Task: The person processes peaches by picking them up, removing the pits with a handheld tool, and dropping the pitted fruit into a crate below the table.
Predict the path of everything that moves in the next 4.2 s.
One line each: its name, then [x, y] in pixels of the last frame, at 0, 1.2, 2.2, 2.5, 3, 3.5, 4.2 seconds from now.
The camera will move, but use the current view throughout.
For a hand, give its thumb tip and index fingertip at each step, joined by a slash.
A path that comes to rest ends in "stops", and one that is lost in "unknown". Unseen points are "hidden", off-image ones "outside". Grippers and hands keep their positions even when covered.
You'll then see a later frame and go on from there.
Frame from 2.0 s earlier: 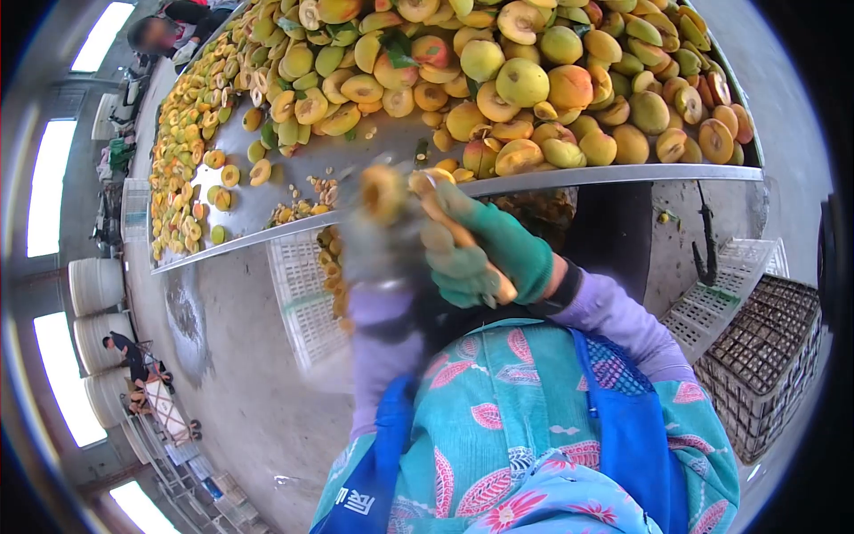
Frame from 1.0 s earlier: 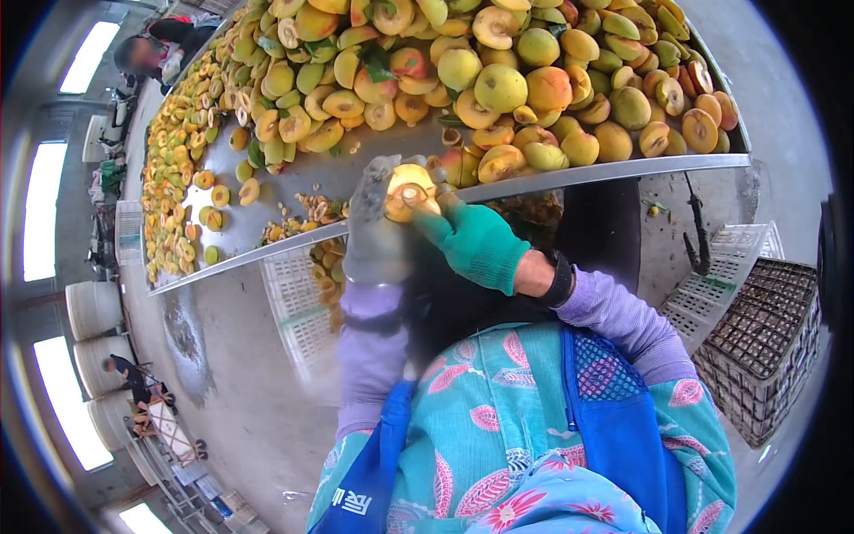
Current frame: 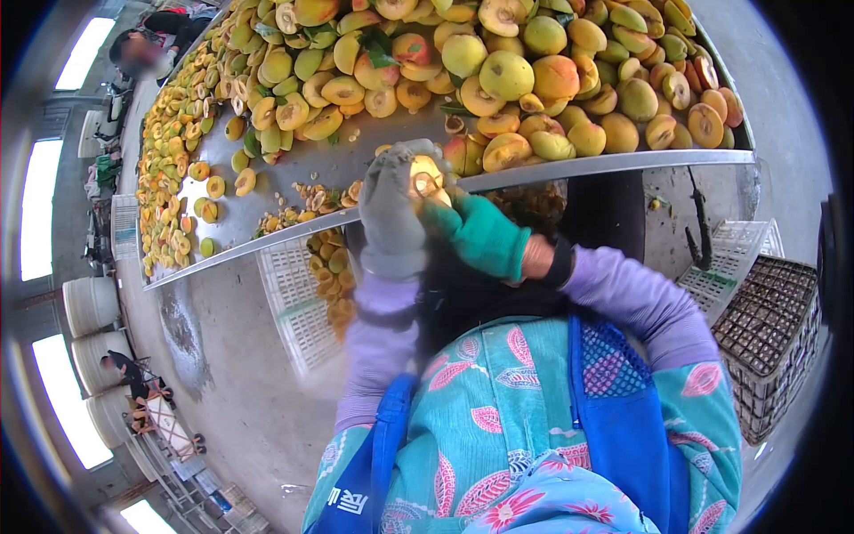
wooden-handled pitting knife: [442, 202] [440, 203] [449, 174] [394, 200] [415, 207] [442, 255] [474, 168]
yellow peach half: hidden hidden [358, 110] [371, 181] [400, 187] [325, 228] hidden
left hand: [405, 159]/[421, 146] [409, 134]/[432, 135] [362, 110]/[351, 99] [333, 166]/[372, 149] [364, 160]/[392, 157] [300, 206]/[329, 192] [443, 133]/[427, 106]
right hand: [423, 201]/[423, 207] [428, 190]/[418, 219] [433, 182]/[446, 191] [384, 213]/[405, 200] [402, 212]/[412, 221] [431, 208]/[436, 262] [470, 171]/[475, 176]

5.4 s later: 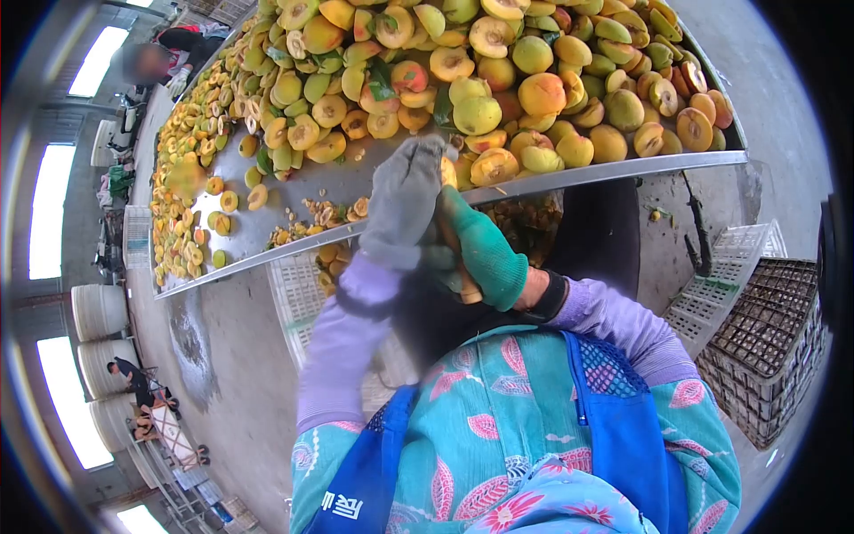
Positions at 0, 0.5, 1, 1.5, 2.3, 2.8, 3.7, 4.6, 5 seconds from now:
wooden-handled pitting knife: [451, 240] [444, 243] [447, 281] [398, 315] [390, 180] [401, 200] [428, 229] [455, 235] [421, 180]
yellow peach half: [447, 174] [434, 166] [425, 207] [352, 255] hidden hidden hidden hidden hidden
yellow peach half: [326, 148] [326, 148] [326, 148] [326, 148] [337, 169] [383, 185] [419, 174] hidden hidden
yellow peach half: hidden hidden hidden hidden hidden hidden [307, 187] [310, 184] [390, 188]
left hand: [427, 148]/[444, 158] [417, 134]/[434, 144] [400, 173]/[426, 176] [316, 239]/[354, 230] [337, 171]/[334, 160] [372, 185]/[375, 169] [396, 145]/[423, 154] [327, 189]/[318, 176] [383, 186]/[394, 170]
right hand: [445, 191]/[422, 234] [426, 172]/[397, 224] [412, 215]/[414, 269] [356, 274]/[373, 320] [384, 193]/[403, 195] [390, 206]/[407, 209] [418, 187]/[410, 221] [435, 187]/[436, 228] [404, 177]/[410, 200]

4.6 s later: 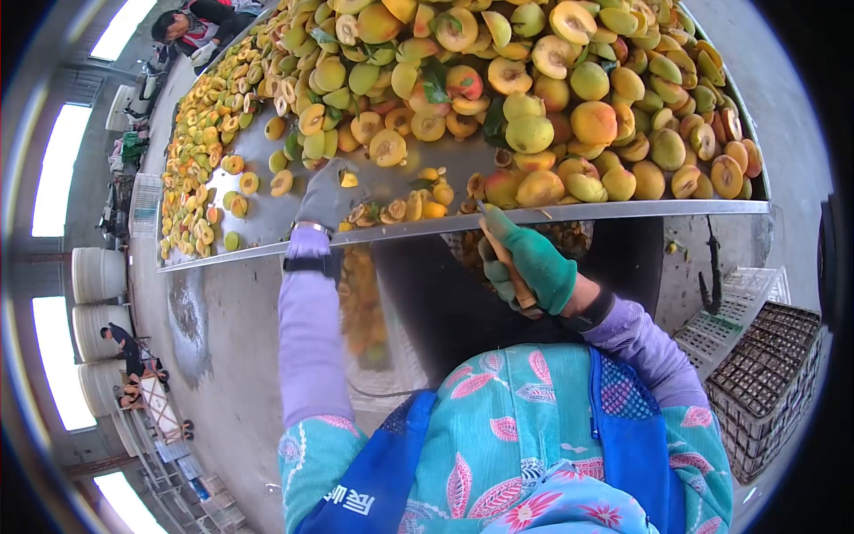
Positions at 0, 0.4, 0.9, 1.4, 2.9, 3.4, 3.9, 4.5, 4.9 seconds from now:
wooden-handled pitting knife: [504, 256] [480, 197] [477, 228] [476, 230] [489, 286] [501, 273] [518, 275] [509, 262] [481, 230]
yellow peach half: [347, 179] [446, 201] [455, 212] [465, 207] [482, 213] [505, 210] [355, 276] hidden hidden
yellow peach half: [387, 148] [387, 148] [387, 148] [387, 148] [387, 148] [387, 148] [387, 148] [415, 190] [469, 211]
left hand: [365, 187]/[354, 171] [438, 197]/[448, 180] [439, 199]/[443, 181] [434, 186]/[439, 192] [469, 178]/[485, 185] [498, 175]/[517, 194] [349, 241]/[353, 234] [431, 178]/[431, 163] [436, 191]/[461, 181]
right hand: [491, 205]/[485, 246] [466, 192]/[464, 215] [471, 235]/[478, 238] [468, 231]/[455, 238] [480, 225]/[475, 274] [498, 220]/[484, 264] [504, 235]/[497, 265] [504, 225]/[496, 249] [474, 238]/[483, 242]

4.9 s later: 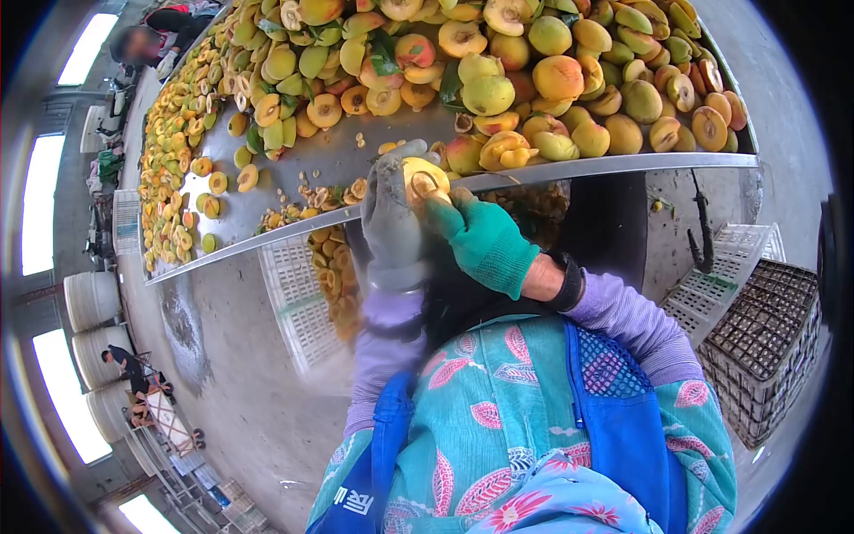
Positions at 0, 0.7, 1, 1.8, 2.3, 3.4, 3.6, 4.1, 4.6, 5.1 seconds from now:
wooden-handled pitting knife: [440, 200] [445, 228] [485, 226] [429, 192] [430, 197] [484, 216] [423, 196] [436, 209] [450, 251] [429, 255]
yellow peach half: [424, 182] [430, 159] [317, 269] hidden hidden hidden hidden hidden hidden hidden
yellow peach half: hidden hidden hidden [393, 173] [420, 174] hidden hidden hidden hidden hidden
yellow peach half: hidden hidden hidden [338, 147] [338, 147] [355, 149] [403, 186] [423, 190] [437, 180] [404, 193]
left hand: [385, 164]/[414, 151] [407, 132]/[435, 136] [305, 193]/[307, 187] [365, 154]/[387, 139] [386, 143]/[416, 144] [361, 143]/[348, 133] [402, 185]/[396, 159] [402, 169]/[415, 157] [421, 149]/[446, 162] [370, 166]/[406, 166]
right hand: [432, 209]/[445, 213] [433, 179]/[424, 227] [469, 182]/[469, 219] [419, 200]/[432, 200] [420, 194]/[420, 221] [469, 160]/[459, 205] [416, 201]/[431, 208] [425, 218]/[428, 220] [438, 200]/[433, 251] [403, 213]/[414, 260]

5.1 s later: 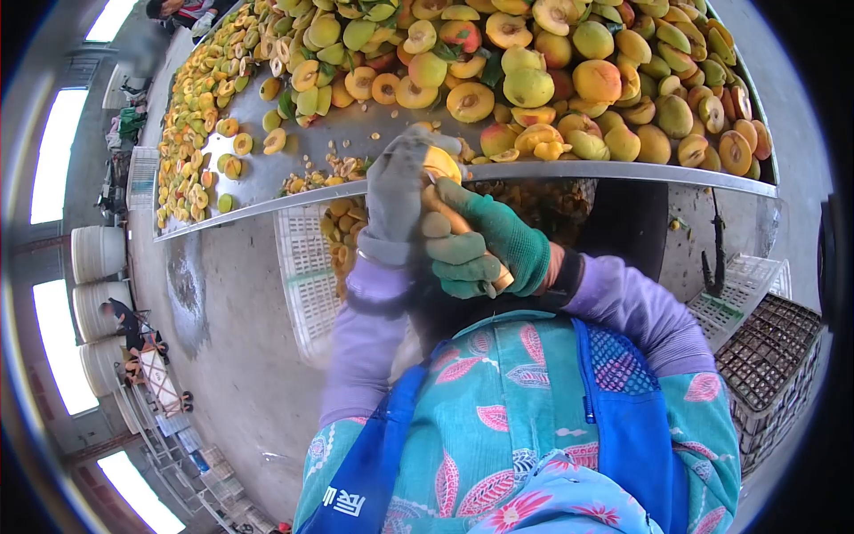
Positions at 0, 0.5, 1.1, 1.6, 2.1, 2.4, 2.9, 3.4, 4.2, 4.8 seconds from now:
wooden-handled pitting knife: [460, 227] [527, 204] [487, 161] [489, 211] [479, 210] [434, 235] [520, 202] [484, 165] [486, 172] [496, 218]
yellow peach half: [470, 101] [478, 93] [467, 145] [481, 150] [458, 143] [398, 174] hidden hidden hidden hidden
yellow peach half: [416, 92] [416, 92] [416, 92] [416, 92] [416, 92] [416, 92] [416, 92] [420, 132] [473, 139] [490, 140]
left hand: [412, 133]/[445, 140] [473, 112]/[452, 102] [473, 140]/[463, 114] [461, 117]/[473, 123] [436, 126]/[455, 122] [373, 168]/[393, 151] [377, 148]/[349, 124] [426, 116]/[424, 98] [445, 118]/[456, 117] [463, 104]/[488, 119]
right hand: [439, 183]/[446, 229] [521, 154]/[509, 190] [481, 163]/[493, 175] [479, 167]/[471, 212] [465, 163]/[467, 207] [420, 192]/[430, 243] [517, 154]/[505, 184] [478, 163]/[477, 187] [471, 196]/[469, 168] [489, 161]/[470, 202]

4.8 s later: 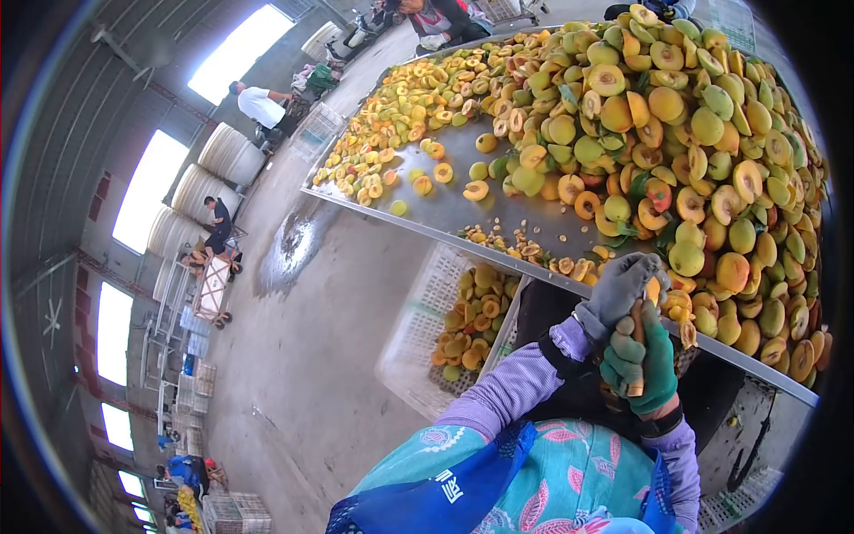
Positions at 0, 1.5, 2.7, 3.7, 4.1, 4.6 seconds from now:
wooden-handled pitting knife: [636, 343] [626, 298] [629, 326] [623, 307] [622, 311] [630, 318]
left hand: [652, 256]/[660, 274] [623, 263]/[634, 260] [635, 244]/[642, 254] [620, 275]/[623, 264] [613, 261]/[628, 263] [630, 273]/[632, 276]
right hand: [650, 303]/[628, 324] [619, 302]/[617, 313] [635, 289]/[626, 316] [620, 310]/[619, 314] [619, 311]/[613, 311] [629, 312]/[610, 313]

